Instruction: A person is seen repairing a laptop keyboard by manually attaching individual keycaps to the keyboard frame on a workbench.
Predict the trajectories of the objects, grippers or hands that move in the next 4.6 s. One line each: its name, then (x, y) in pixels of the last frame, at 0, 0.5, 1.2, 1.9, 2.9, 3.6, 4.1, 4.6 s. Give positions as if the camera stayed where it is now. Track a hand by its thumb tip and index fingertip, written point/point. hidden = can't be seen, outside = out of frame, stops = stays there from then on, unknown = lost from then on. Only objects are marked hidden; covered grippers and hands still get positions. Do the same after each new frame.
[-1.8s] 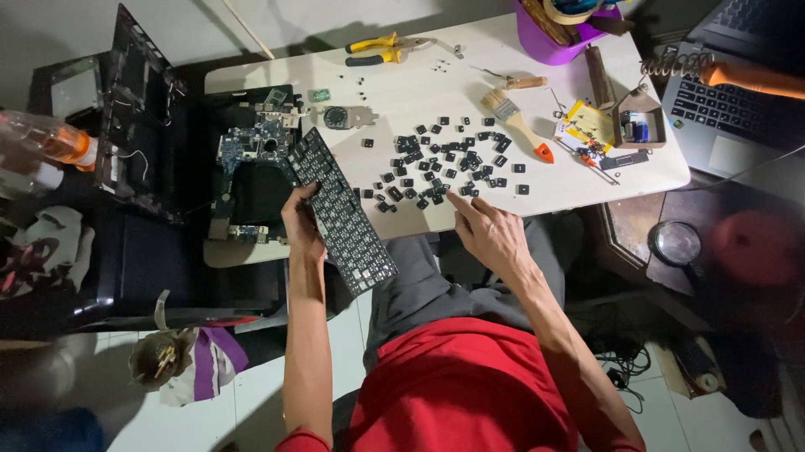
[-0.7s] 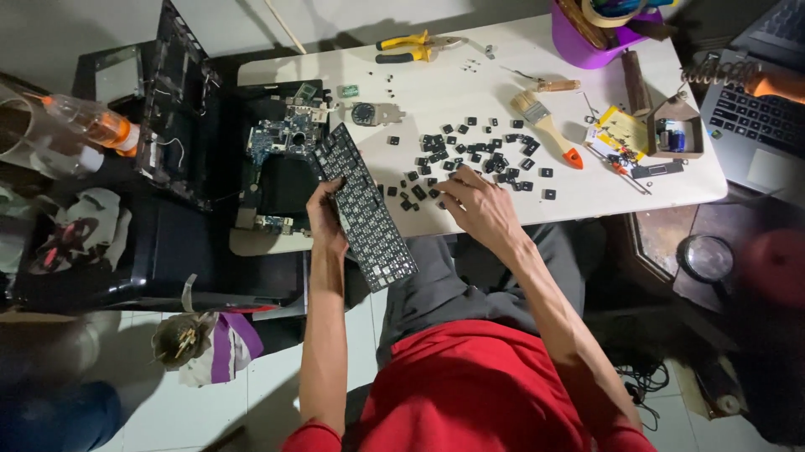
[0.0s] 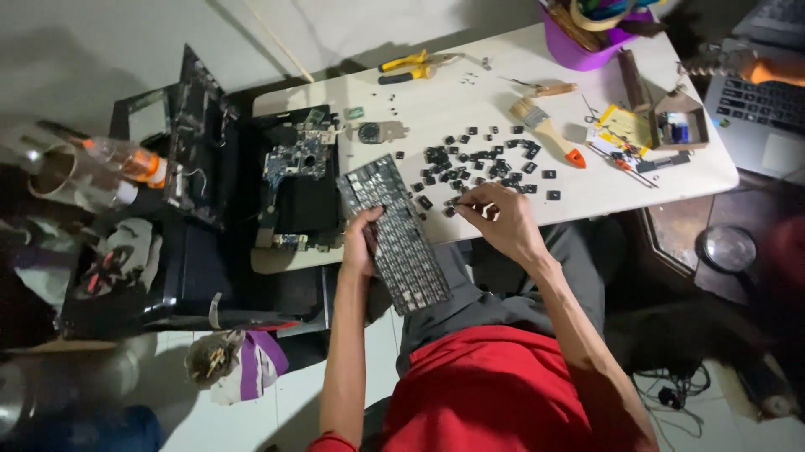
black laptop keyboard frame: (394, 234) (464, 262) (472, 270) (469, 273) (463, 268) (459, 265) (461, 266) (465, 266)
small black keycap: (454, 203) (506, 234) (499, 243) (494, 248) (497, 247) (489, 254) stops
left hand: (381, 207)/(383, 205) (469, 230)/(425, 228) (498, 260)/(479, 249) (482, 270)/(477, 256) (423, 247)/(452, 238) (436, 249)/(442, 236) (465, 258)/(458, 242) (480, 268)/(469, 252)
right hand: (460, 209)/(461, 202) (512, 238)/(510, 238) (501, 247)/(506, 243) (499, 254)/(505, 248) (498, 253)/(504, 251) (488, 260)/(497, 260) stops

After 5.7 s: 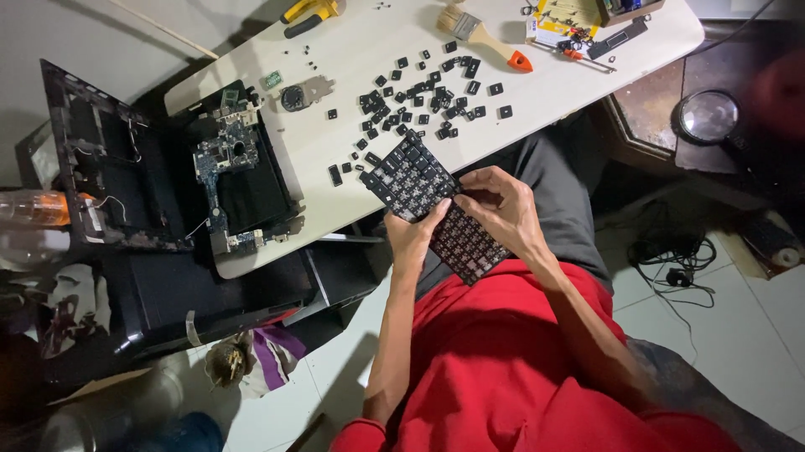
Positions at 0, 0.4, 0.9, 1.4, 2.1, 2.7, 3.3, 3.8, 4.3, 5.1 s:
left hand: (458, 209)/(434, 192) (460, 207)/(434, 189) (466, 202)/(439, 186) (420, 195)/(413, 188) (382, 200)/(425, 184) (387, 205)/(424, 181) (451, 210)/(435, 184) (414, 214)/(416, 192) (394, 207)/(433, 183) (389, 215)/(443, 185)

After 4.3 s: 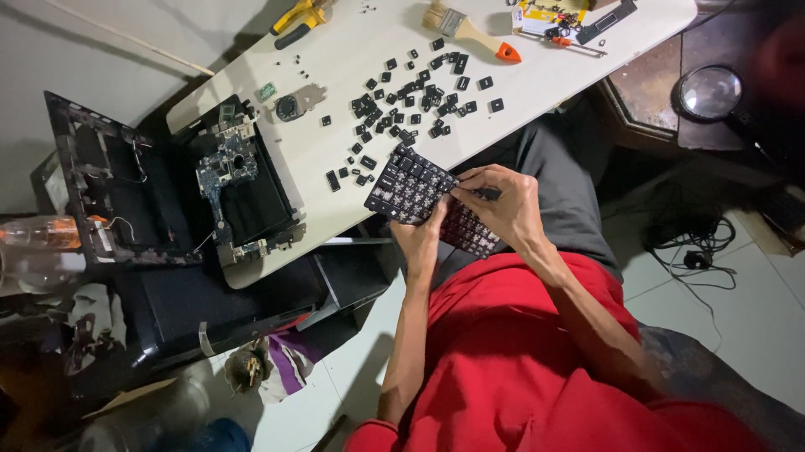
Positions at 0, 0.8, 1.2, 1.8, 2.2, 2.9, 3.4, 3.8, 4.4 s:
left hand: (389, 209)/(426, 182) (387, 217)/(438, 183) (388, 206)/(440, 184) (386, 203)/(441, 179) (388, 203)/(444, 178) (390, 212)/(440, 186) (407, 209)/(423, 186) (420, 214)/(419, 188) (447, 216)/(433, 184)

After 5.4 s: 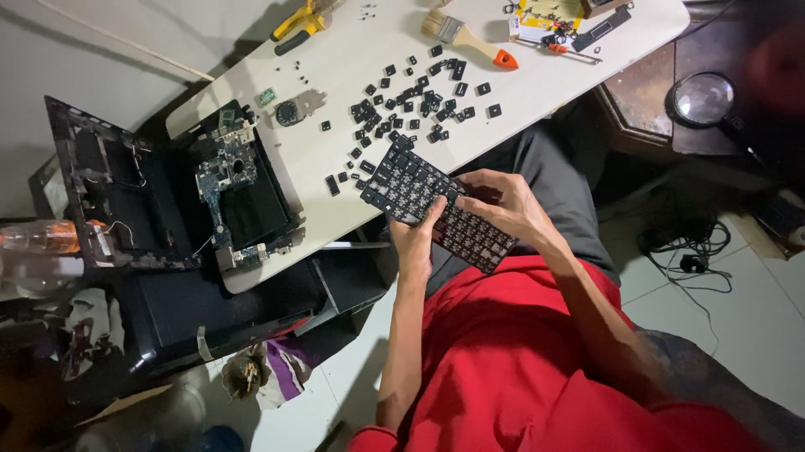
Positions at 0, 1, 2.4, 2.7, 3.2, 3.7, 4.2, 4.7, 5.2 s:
black laptop keyboard frame: (440, 208) (408, 204) (307, 208) (301, 216) (301, 216) (303, 217) (304, 213) (302, 221) (303, 214)
left hand: (454, 199)/(421, 183) (420, 186)/(389, 188) (252, 207)/(287, 174) (241, 205)/(287, 179) (246, 205)/(287, 182) (245, 208)/(286, 185) (248, 208)/(278, 173) stops
right hand: (459, 200)/(460, 178) (452, 218)/(455, 183) (436, 203)/(431, 171) (436, 202)/(432, 171) (433, 206)/(429, 175) (405, 184)/(398, 178) (360, 198)/(353, 195) (353, 172)/(345, 170) (431, 177)/(423, 173)

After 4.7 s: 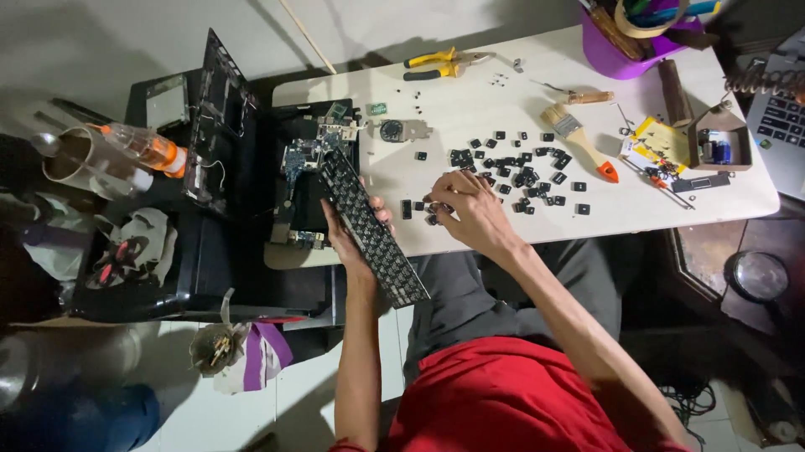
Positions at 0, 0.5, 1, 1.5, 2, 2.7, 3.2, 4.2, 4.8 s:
black laptop keyboard frame: (371, 229) (376, 223) (378, 223) (383, 222) stops
left hand: (324, 201)/(361, 179) (329, 199)/(368, 181) (337, 195)/(375, 185) (338, 195)/(379, 184) (339, 194)/(380, 179) stops
right hand: (438, 206)/(432, 202) (508, 241)/(504, 235) (496, 260)/(511, 236) stops

